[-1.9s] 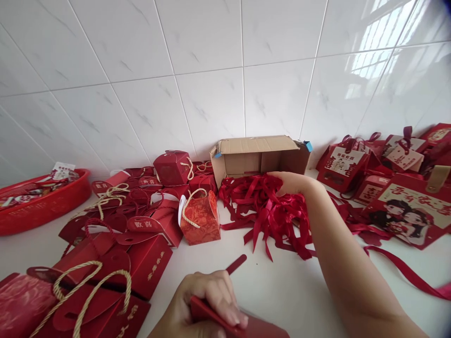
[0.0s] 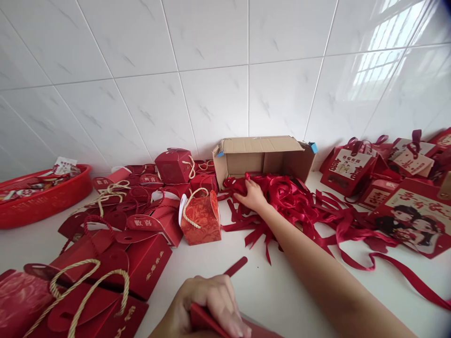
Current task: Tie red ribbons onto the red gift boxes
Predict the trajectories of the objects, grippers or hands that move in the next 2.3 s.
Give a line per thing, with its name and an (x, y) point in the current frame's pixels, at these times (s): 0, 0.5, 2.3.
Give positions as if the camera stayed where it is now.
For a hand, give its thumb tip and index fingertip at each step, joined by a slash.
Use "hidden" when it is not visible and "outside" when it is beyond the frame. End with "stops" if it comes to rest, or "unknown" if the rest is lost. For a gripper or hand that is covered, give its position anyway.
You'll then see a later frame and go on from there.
plain red gift box: (229, 328) (232, 332) outside

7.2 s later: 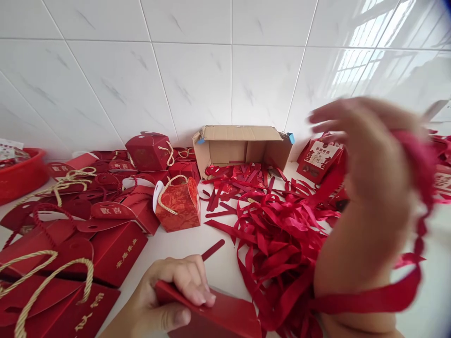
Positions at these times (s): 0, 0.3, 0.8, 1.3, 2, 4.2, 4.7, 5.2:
plain red gift box: (211, 315) (208, 309) (209, 307) (209, 308) (211, 308) hidden hidden outside
bunch of red satin ribbons: (285, 249) (285, 249) (285, 249) (285, 249) (285, 249) (270, 263) (354, 181) (302, 229)

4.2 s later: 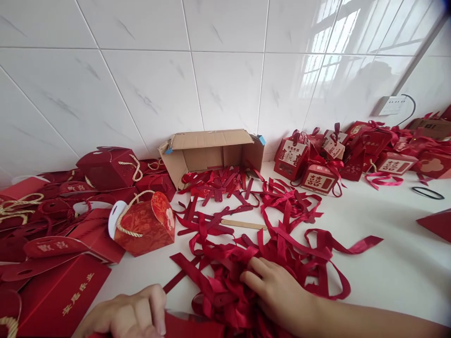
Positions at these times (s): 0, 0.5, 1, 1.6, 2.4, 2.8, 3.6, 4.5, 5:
plain red gift box: hidden hidden outside outside outside outside outside outside (165, 291)
bunch of red satin ribbons: (243, 277) (297, 184) (287, 224) stops
orange patterned box with rope handle: (143, 223) (143, 223) (143, 223) (135, 159) (155, 203) (114, 274) (144, 262) (128, 226) (152, 207)
right hand: (255, 285)/(243, 283) (309, 142)/(304, 138) (233, 212)/(230, 183) (147, 164)/(171, 122) (159, 208)/(185, 170) (157, 224)/(159, 208) (152, 212)/(157, 214) (92, 274)/(93, 288) (233, 202)/(234, 215)

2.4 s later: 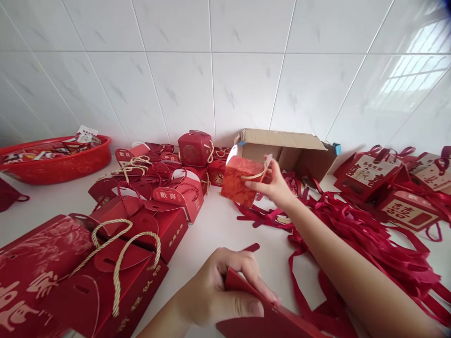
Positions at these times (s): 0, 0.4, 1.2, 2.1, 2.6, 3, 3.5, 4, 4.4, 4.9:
plain red gift box: (271, 317) (263, 310) (261, 312) (266, 317) (246, 253) (296, 215) stops
orange patterned box with rope handle: (243, 178) (213, 224) (214, 225) (215, 192) (228, 183) stops
small gold fastener: hidden hidden hidden hidden (334, 199) (372, 254) (359, 280) (339, 275) (340, 280) (342, 281)
left hand: (266, 318)/(274, 306) (265, 319)/(275, 303) (264, 323)/(271, 306) (266, 324)/(271, 309) (246, 230)/(244, 225) (305, 209)/(301, 189) (345, 280)/(362, 284) (329, 274)/(341, 283) (331, 273)/(333, 286) (340, 282)/(334, 284)
right hand: (246, 183)/(262, 157) (244, 196)/(237, 185) (225, 187)/(227, 190) (202, 218)/(205, 228) (340, 195)/(331, 209) (388, 258)/(366, 260) (374, 286)/(353, 299) (351, 280)/(327, 267) (347, 290)/(343, 285) (353, 289)/(343, 288)

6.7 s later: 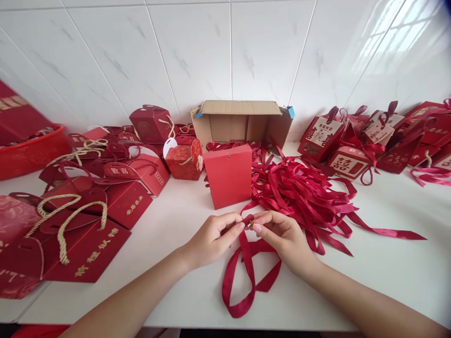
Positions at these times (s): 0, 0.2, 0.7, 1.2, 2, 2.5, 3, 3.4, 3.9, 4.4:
plain red gift box: (229, 176) (229, 176) (229, 176) (229, 176) (229, 176) (229, 177) (262, 213) (270, 222) (271, 225) (279, 220)
dark red handle strip: (247, 221) (247, 221) (247, 223) (248, 227) (259, 204) (274, 230) (297, 230) (296, 243) (296, 246) (295, 272)
small gold fastener: (250, 225) (250, 226) (250, 225) (251, 229) (284, 196) (289, 213) (284, 211) (278, 209) (281, 208) (287, 205)
left hand: (245, 225)/(240, 239) (245, 226)/(242, 240) (244, 227)/(247, 237) (244, 232)/(242, 244) (233, 219)/(235, 223) (222, 169)/(212, 145) (253, 195)/(249, 195) (266, 208)/(263, 211) (268, 215)/(267, 216) (258, 225)/(246, 216)
right hand: (254, 226)/(253, 228) (255, 227)/(254, 228) (256, 226)/(255, 228) (254, 228)/(255, 232) (285, 198)/(286, 195) (289, 213)/(289, 199) (285, 213)/(284, 213) (280, 211)/(279, 209) (283, 211)/(287, 207) (291, 203)/(309, 200)

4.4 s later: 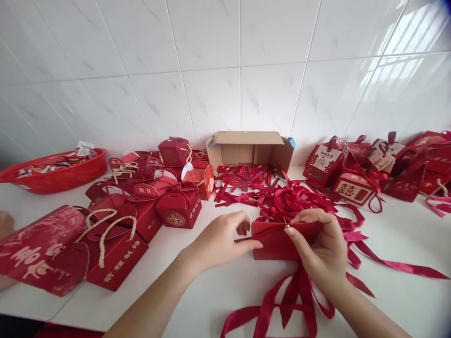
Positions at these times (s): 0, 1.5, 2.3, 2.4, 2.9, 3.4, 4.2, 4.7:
plain red gift box: (282, 240) (290, 242) (287, 241) (288, 240) (290, 247) (283, 238) (274, 229) (421, 200)
dark red handle strip: (292, 286) (276, 242) (275, 242) (274, 245) (274, 255) (270, 250) (258, 228) outside
small gold fastener: (288, 226) (289, 249) (288, 248) (289, 249) hidden hidden (269, 219) outside
left hand: (262, 243)/(252, 234) (280, 233)/(287, 235) (276, 235)/(283, 240) (279, 239)/(286, 247) (277, 254)/(290, 253) (269, 248)/(285, 247) (264, 224)/(258, 224) (276, 284)/(275, 248)
right hand: (291, 225)/(305, 223) (292, 248)/(310, 246) (292, 247)/(309, 245) (292, 248)/(309, 245) (292, 248)/(313, 260) (291, 247)/(313, 255) (282, 247)/(283, 213) outside

